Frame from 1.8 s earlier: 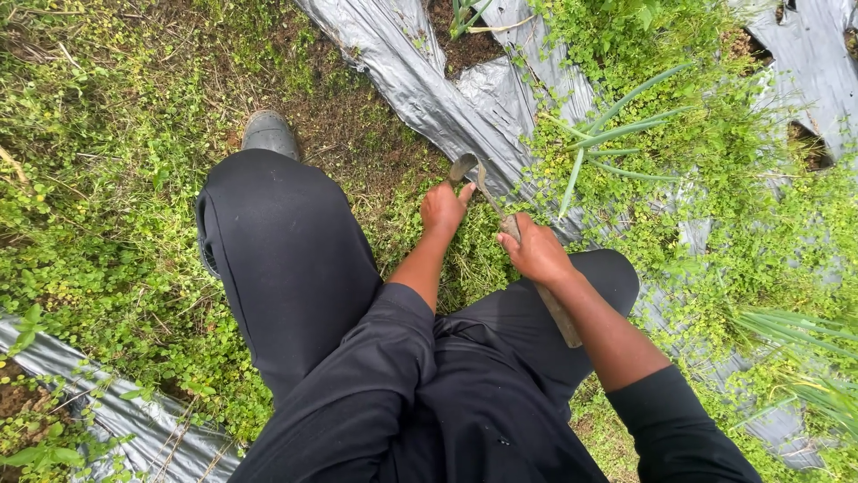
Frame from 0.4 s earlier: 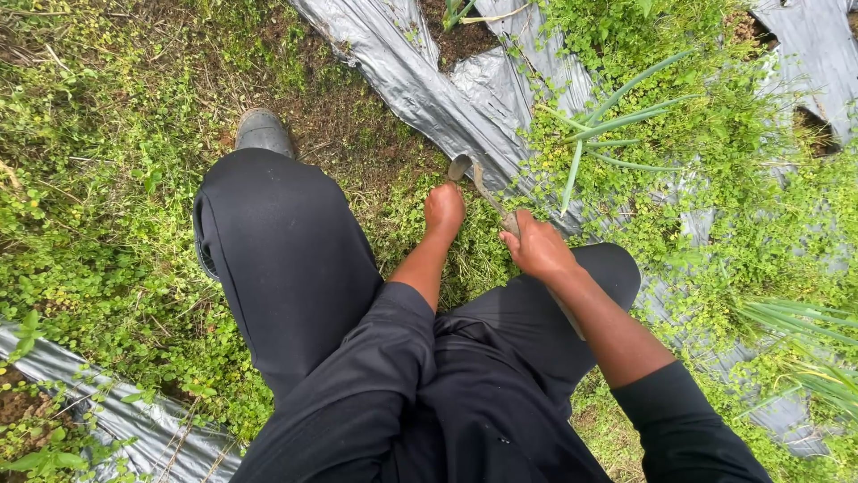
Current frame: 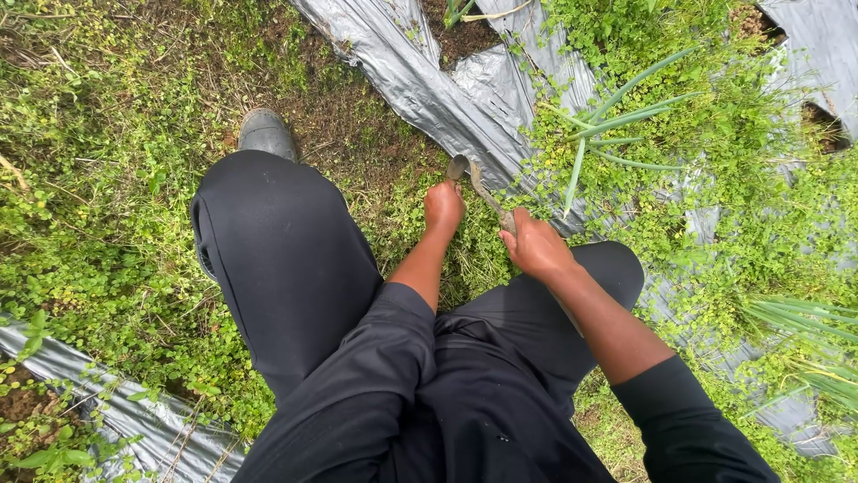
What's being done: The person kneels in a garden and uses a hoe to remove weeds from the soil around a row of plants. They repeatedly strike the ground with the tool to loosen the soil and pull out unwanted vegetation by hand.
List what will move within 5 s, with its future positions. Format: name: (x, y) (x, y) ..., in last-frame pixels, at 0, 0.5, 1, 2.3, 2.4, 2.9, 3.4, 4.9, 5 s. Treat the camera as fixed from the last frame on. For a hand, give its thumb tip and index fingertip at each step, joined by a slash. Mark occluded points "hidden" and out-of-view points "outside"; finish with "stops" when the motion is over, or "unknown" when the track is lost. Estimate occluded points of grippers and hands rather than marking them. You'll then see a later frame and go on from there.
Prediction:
left hand: (455, 193)/(456, 197) (456, 195)/(455, 195) (466, 197)/(457, 206) (456, 205)/(458, 206) (457, 205)/(459, 207) (470, 202)/(457, 207) (464, 211)/(464, 210) (455, 197)/(454, 198) (453, 199)/(453, 200)

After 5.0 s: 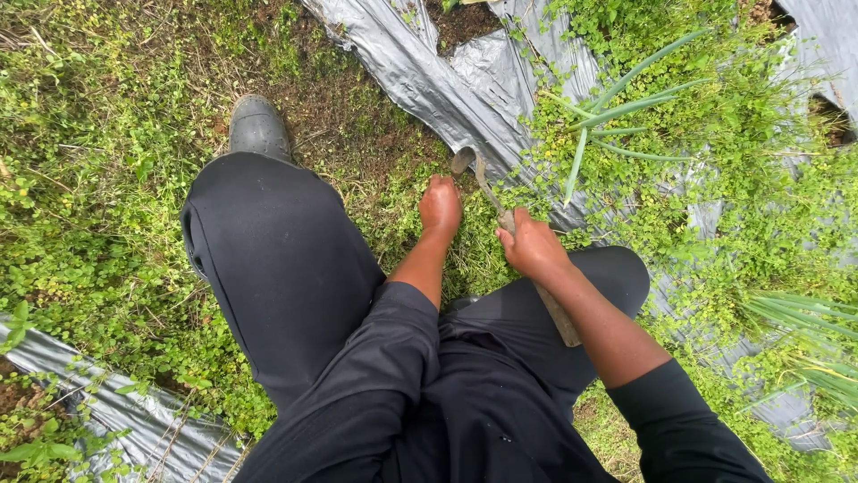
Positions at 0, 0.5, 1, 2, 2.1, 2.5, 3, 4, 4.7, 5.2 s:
small hand hoe with wooden handle: (509, 225) (502, 212) (488, 209) (471, 207) (471, 210) (471, 207) (478, 213) (478, 223) (486, 221) (490, 222)
left hand: (450, 190)/(450, 191) (444, 177)/(421, 168) (431, 178)/(422, 169) (429, 178)/(429, 178) (430, 178)/(429, 179) (430, 176)/(429, 180) (431, 180)/(428, 180) (437, 190)/(433, 190) (444, 187)/(437, 197) (447, 192)/(443, 197)
right hand: (495, 233)/(515, 223) (485, 218)/(502, 211) (472, 212)/(490, 210) (458, 213)/(475, 207) (458, 218)/(475, 212) (456, 215)/(476, 211) (461, 222)/(481, 218) (467, 231)/(481, 225) (472, 231)/(490, 226) (478, 229)/(494, 225)

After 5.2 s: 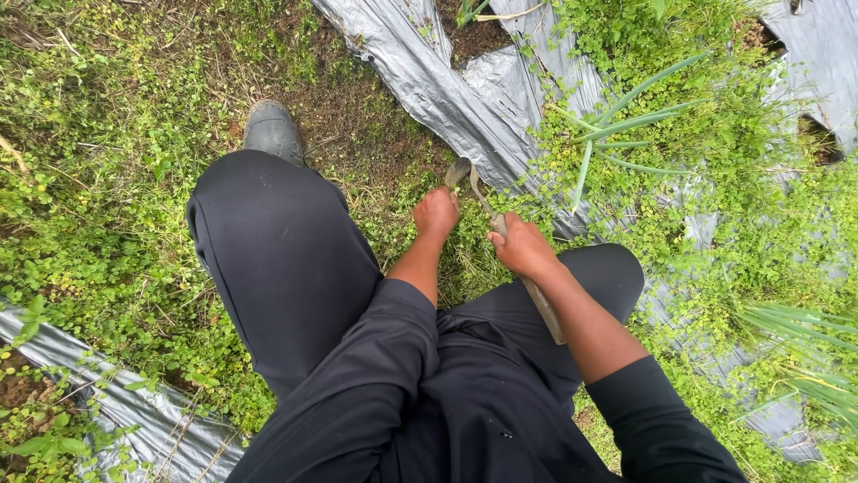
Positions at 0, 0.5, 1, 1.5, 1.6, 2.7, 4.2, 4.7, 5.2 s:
small hand hoe with wooden handle: (500, 228) (505, 228) (480, 214) (472, 214) (471, 216) (472, 220) (453, 214) (455, 217) (471, 220)
left hand: (454, 200)/(450, 205) (451, 203)/(440, 202) (433, 182)/(415, 177) (424, 176)/(421, 181) (424, 177)/(423, 180) (426, 190)/(428, 193) (418, 182)/(418, 188) (407, 189)/(409, 188) (428, 185)/(417, 184)
right hand: (488, 235)/(504, 231) (490, 234)/(509, 229) (466, 223)/(481, 218) (461, 221)/(475, 218) (459, 222)/(473, 219) (461, 229)/(475, 222) (441, 221)/(457, 221) (441, 228)/(458, 222) (459, 226)/(475, 218)

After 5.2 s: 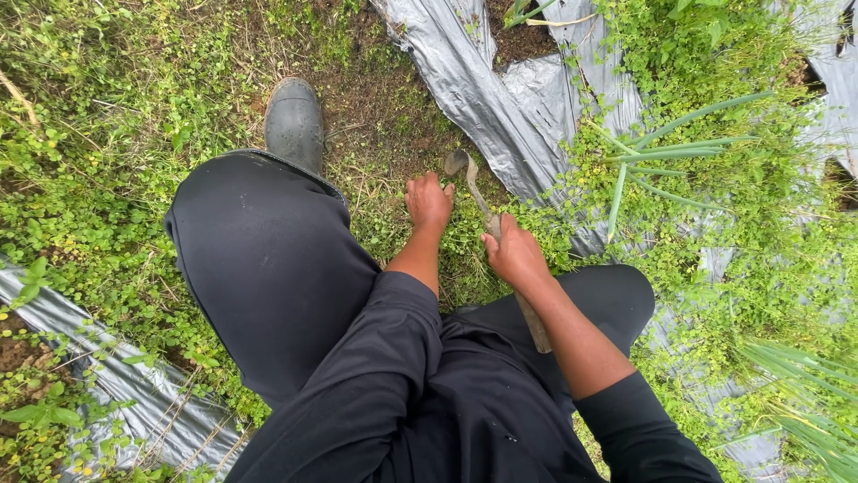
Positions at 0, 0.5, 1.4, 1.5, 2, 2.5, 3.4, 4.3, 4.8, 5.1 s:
small hand hoe with wooden handle: (496, 231) (488, 226) (484, 221) (480, 220) (475, 223) (482, 224) (464, 217) (471, 228) (470, 227) (466, 223)
left hand: (450, 186)/(438, 184) (442, 184)/(443, 186) (444, 184)/(412, 171) (442, 188)/(421, 179) (426, 196)/(427, 195) (429, 189)/(409, 184) (420, 195)/(412, 193) (434, 205)/(413, 206) (419, 197)/(418, 200) (413, 206)/(418, 206)
right hand: (483, 236)/(499, 229) (476, 231)/(490, 231) (474, 223)/(485, 223) (469, 223)/(480, 222) (457, 229)/(475, 227) (467, 230)/(481, 227) (447, 226)/(464, 223) (456, 237)/(472, 233) (456, 237)/(473, 233) (446, 232)/(467, 228)

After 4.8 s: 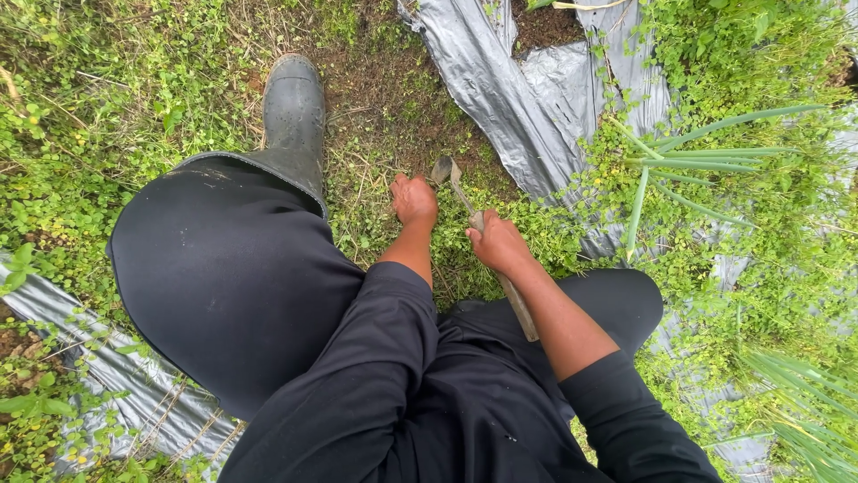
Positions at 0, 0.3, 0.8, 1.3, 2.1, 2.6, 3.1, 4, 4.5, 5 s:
small hand hoe with wooden handle: (479, 225) (474, 221) (476, 217) (467, 210) (476, 214) (447, 191) (458, 233) (450, 262) (466, 224) (458, 266)
left hand: (425, 186)/(425, 190) (419, 196)/(423, 196) (431, 192)/(404, 178) (406, 200)/(407, 198) (401, 217)/(395, 210) (401, 207)/(402, 208) (401, 187)/(397, 170) (387, 195)/(387, 171) (392, 186)/(381, 171) (396, 210)/(401, 205)
right hand: (463, 236)/(481, 231) (453, 231)/(475, 226) (459, 223)/(477, 220) (451, 216)/(467, 211) (462, 224)/(481, 218) (432, 203)/(448, 200) (447, 242)/(462, 237) (439, 272)/(454, 267) (452, 235)/(466, 228) (448, 277)/(465, 270)

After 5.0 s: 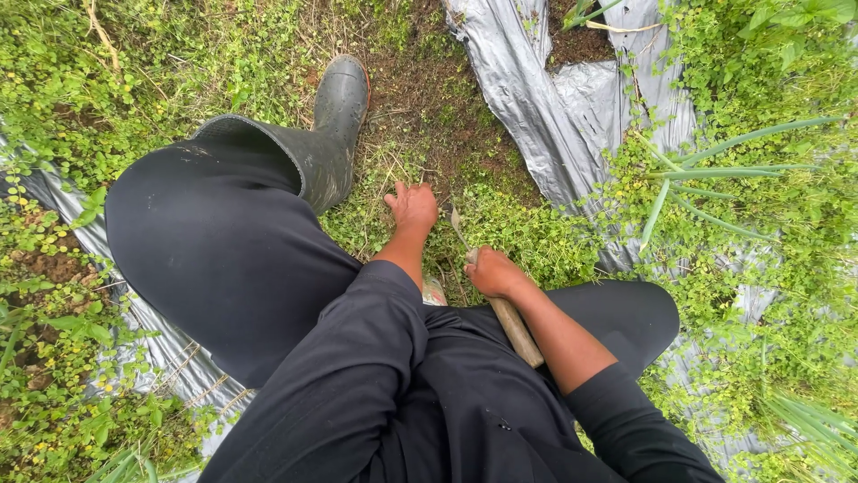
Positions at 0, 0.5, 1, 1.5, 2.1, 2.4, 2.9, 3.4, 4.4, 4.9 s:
small hand hoe with wooden handle: (475, 260) (481, 207) (464, 191) (462, 205) (465, 219) (471, 220) (487, 200) (472, 172) (504, 214) (499, 193)
left hand: (421, 204)/(426, 202) (429, 186)/(421, 189) (418, 184)/(418, 187) (417, 184)/(418, 186) (415, 186)/(414, 189) (406, 192)/(407, 193) (427, 153)/(418, 137) (428, 148)/(425, 149) (445, 181)/(436, 174) (436, 127)/(413, 117)
right hand: (463, 268)/(481, 266) (470, 213)/(483, 213) (455, 194)/(465, 196) (448, 213)/(465, 214) (454, 232)/(468, 233) (455, 229)/(474, 232) (475, 200)/(485, 205) (459, 177)/(472, 179) (491, 217)/(500, 223) (480, 196)/(494, 198)

